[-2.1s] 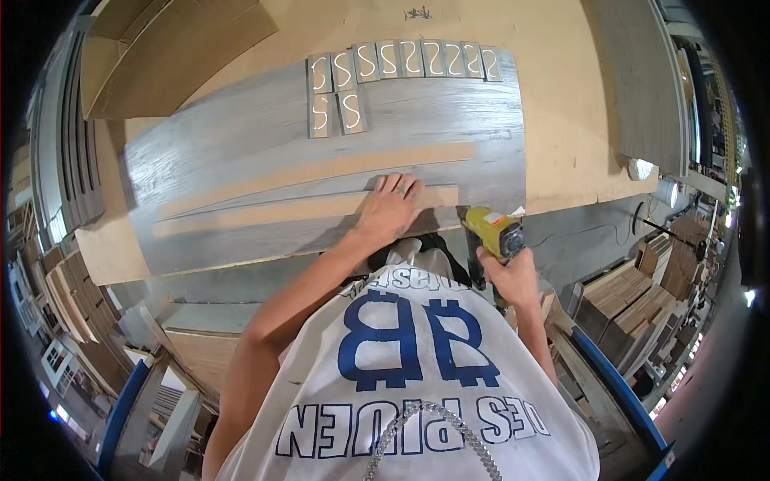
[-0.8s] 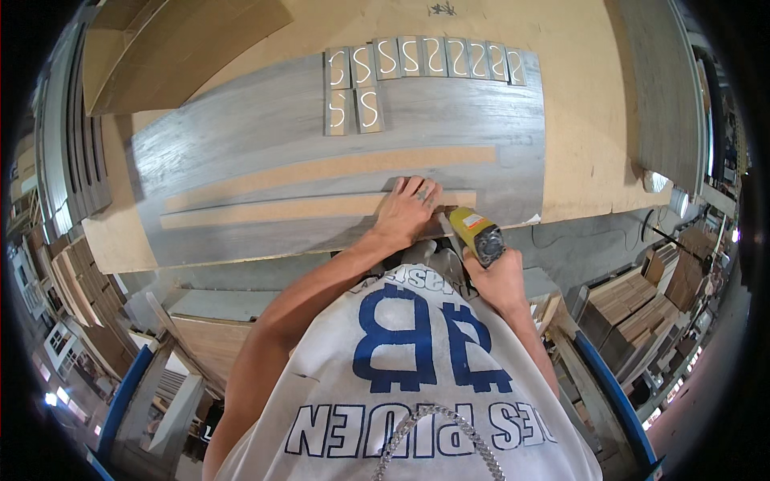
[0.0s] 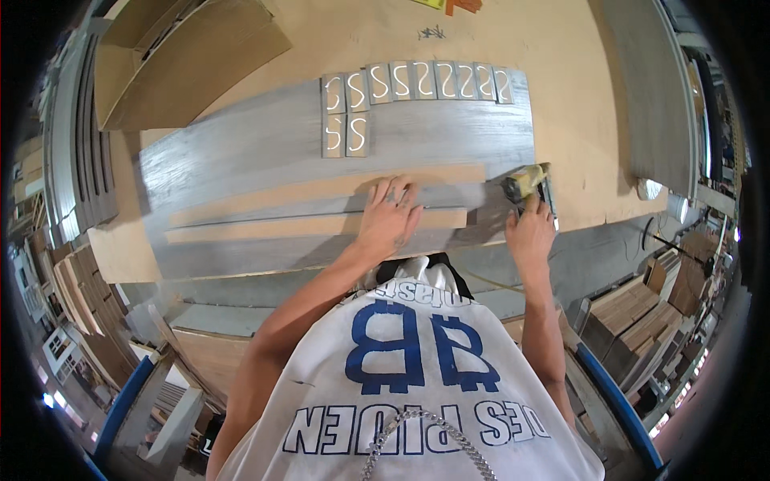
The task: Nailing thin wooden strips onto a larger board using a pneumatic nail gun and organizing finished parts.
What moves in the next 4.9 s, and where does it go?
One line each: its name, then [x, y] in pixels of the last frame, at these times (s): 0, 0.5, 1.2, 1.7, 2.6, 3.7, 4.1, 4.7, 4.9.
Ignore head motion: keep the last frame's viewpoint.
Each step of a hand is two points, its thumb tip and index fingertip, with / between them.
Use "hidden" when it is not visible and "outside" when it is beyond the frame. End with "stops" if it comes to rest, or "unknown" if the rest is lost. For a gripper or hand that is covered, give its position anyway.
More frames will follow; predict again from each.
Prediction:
long thin wooden strip: [325, 189] [312, 203] [324, 206] [305, 201] [309, 200] stops
small block with glue squiggle: [357, 135] [365, 129] [467, 160] [454, 188] [452, 190] [449, 187] [459, 193] [455, 199] [455, 202]
left hand: [420, 213]/[416, 186] [420, 211]/[422, 188] [447, 214]/[450, 183] [405, 208]/[404, 179] [416, 205]/[417, 176] [428, 206]/[430, 171] [423, 204]/[430, 174] stops
right hand: [515, 207]/[533, 197] [366, 157]/[396, 115] [477, 178]/[488, 158] [449, 202]/[447, 175] [446, 205]/[445, 178] [451, 201]/[448, 181] [442, 203]/[459, 174] [440, 201]/[460, 180] [440, 202]/[459, 183]

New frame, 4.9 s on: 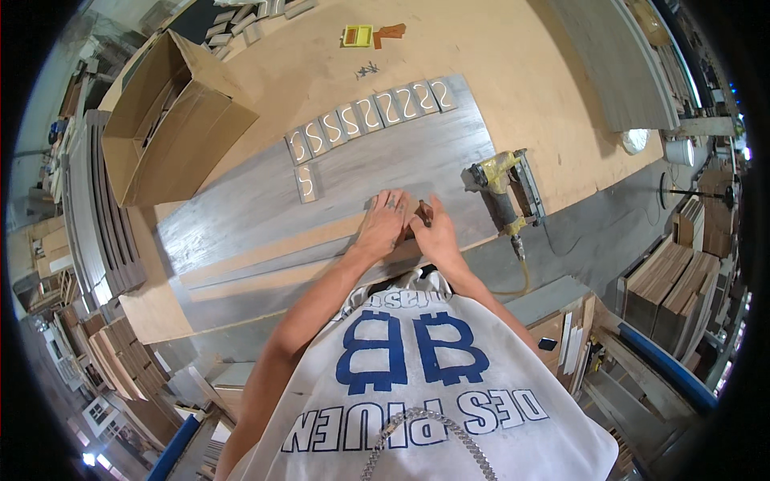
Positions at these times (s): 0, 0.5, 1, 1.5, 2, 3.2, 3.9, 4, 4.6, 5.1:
yellow pneumatic nail gun: [505, 189] [505, 189] [505, 189] [505, 176] [452, 221] [451, 209] [448, 228] [436, 230] [425, 230] [424, 217]
left hand: [400, 225]/[404, 196] [400, 227]/[406, 196] [410, 224]/[411, 199] [414, 223]/[408, 198] [412, 220]/[414, 197] [418, 221]/[418, 197] [394, 227]/[389, 201] stops
right hand: [413, 217]/[430, 196] [414, 214]/[430, 195] [414, 213]/[433, 194] [499, 196]/[518, 169] [450, 235]/[457, 236] [446, 222]/[459, 220] [443, 243]/[456, 239] [432, 247]/[445, 242] [418, 247]/[435, 241] [414, 233]/[430, 227]

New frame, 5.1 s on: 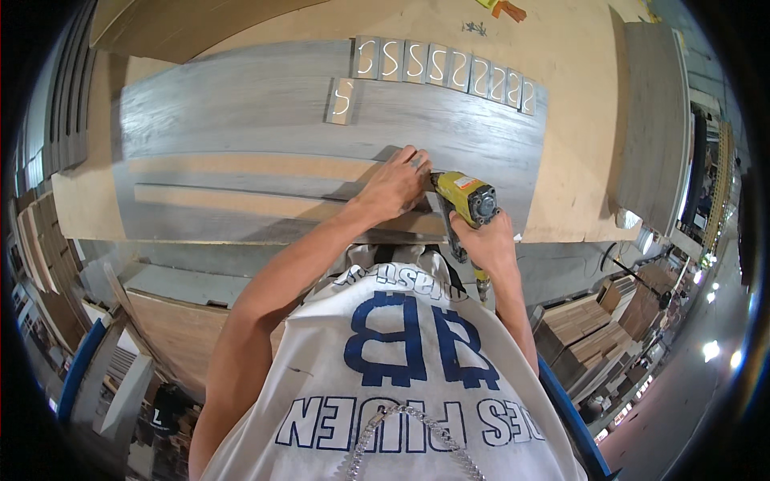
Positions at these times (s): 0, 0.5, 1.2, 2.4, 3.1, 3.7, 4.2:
yellow pneumatic nail gun: [464, 202] [496, 202] [521, 199] stops
long thin wooden strip: [292, 166] [292, 168] [273, 196] [261, 205] [255, 213] stops
long thin wooden strip: [286, 206] [286, 206] [275, 192] [262, 156] [259, 147] stops
small block with glue squiggle: [340, 100] [340, 100] [340, 100] [340, 100] [340, 100] [391, 201] [453, 197]
left hand: [420, 197]/[429, 166] [405, 197]/[403, 169] [294, 202]/[316, 189] [265, 185]/[263, 164] [349, 125]/[312, 90] [385, 206]/[386, 202] [401, 199]/[391, 164]
right hand: [454, 215]/[464, 213] [488, 218]/[493, 209] [433, 239]/[422, 196] [400, 226]/[417, 222] [401, 220]/[426, 202] [376, 223]/[398, 205] [450, 213]/[454, 204]

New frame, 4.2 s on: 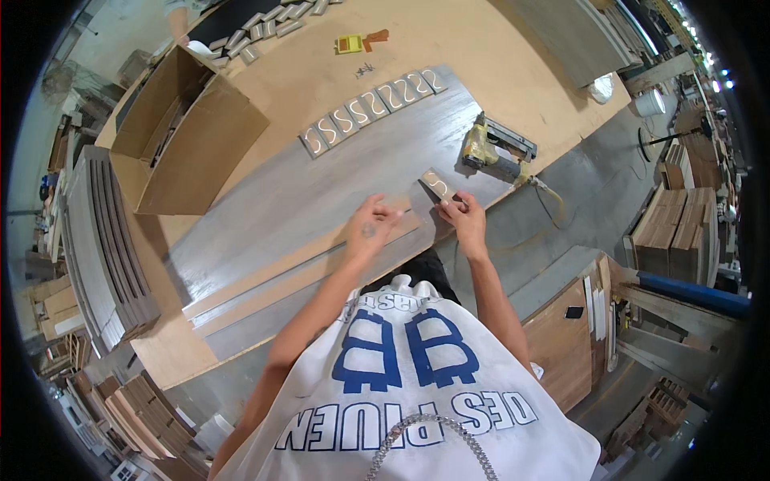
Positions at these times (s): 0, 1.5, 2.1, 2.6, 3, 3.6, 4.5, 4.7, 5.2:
long thin wooden strip: [308, 277] [320, 271] [315, 273] [315, 271] [317, 271] [316, 273] [320, 269] stops
small block with glue squiggle: [437, 186] [422, 219] [417, 220] [421, 217] [421, 217] [417, 221] [412, 218] [421, 228] [418, 234]
left hand: [402, 215]/[383, 198] [394, 249]/[386, 224] [397, 249]/[386, 225] [409, 244]/[401, 212] [406, 243]/[400, 211] [406, 243]/[397, 209] [403, 248]/[395, 217] stops
right hand: [449, 201]/[452, 194] [426, 232]/[415, 213] [427, 232]/[416, 213] [424, 234]/[426, 203] [423, 233]/[427, 202] [426, 234]/[424, 201] [427, 233]/[418, 219] [423, 247]/[423, 214] [411, 250]/[416, 221]

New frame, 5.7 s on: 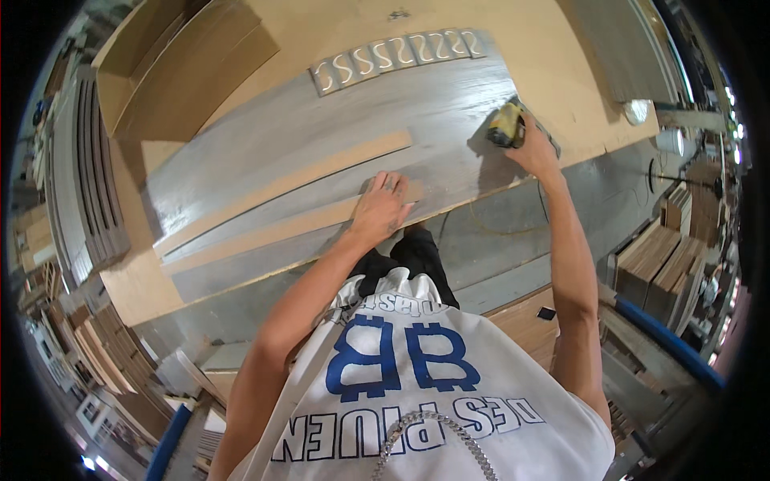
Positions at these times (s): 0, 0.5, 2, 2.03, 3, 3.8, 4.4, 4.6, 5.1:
yellow pneumatic nail gun: [514, 125] [455, 207] [442, 196] [442, 196] [420, 216] [476, 144] [490, 152] stops
long thin wooden strip: [279, 188] [279, 188] [279, 188] [279, 188] [279, 188] [276, 192] [273, 197] [277, 200] [264, 192]
small block with glue squiggle: [474, 43] [474, 43] [474, 43] [474, 43] [474, 43] [474, 43] [477, 48] [461, 98] [398, 141]
left hand: [410, 207]/[402, 180] [413, 208]/[407, 180] [412, 208]/[406, 180] [409, 209]/[404, 181] [394, 219]/[389, 188] [377, 172]/[361, 145] [377, 165]/[363, 140] [380, 174]/[368, 145] [366, 164]/[356, 136]
right hand: [510, 149]/[523, 117] [452, 221]/[465, 226] [442, 205]/[454, 212] [443, 206]/[455, 213] [422, 230]/[436, 231] [480, 168]/[487, 156] [475, 66]/[501, 47] [469, 116]/[489, 76] [409, 155]/[394, 105]

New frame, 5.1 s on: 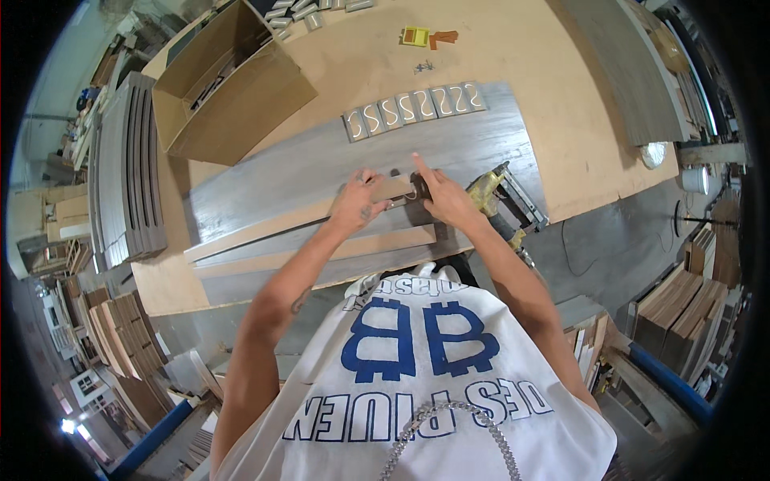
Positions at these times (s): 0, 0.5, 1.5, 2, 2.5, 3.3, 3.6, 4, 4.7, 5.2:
yellow pneumatic nail gun: [502, 202] [502, 202] [502, 202] [502, 202] [502, 202] [494, 195] [455, 201] [445, 200] [441, 191] [437, 189]
left hand: [389, 205]/[383, 179] [394, 210]/[390, 183] [400, 210]/[397, 173] [400, 208]/[398, 168] [405, 205]/[398, 169] [410, 206]/[403, 171] [410, 205]/[403, 170] [409, 205]/[403, 170] [410, 205]/[405, 170] [416, 205]/[407, 171]
right hand: [429, 200]/[417, 154] [425, 202]/[415, 155] [427, 200]/[410, 158] [409, 207]/[436, 170] [412, 206]/[435, 179] [488, 218]/[507, 188] [455, 214]/[462, 219] [443, 214]/[457, 224] [437, 203]/[450, 214] [436, 201]/[451, 212]

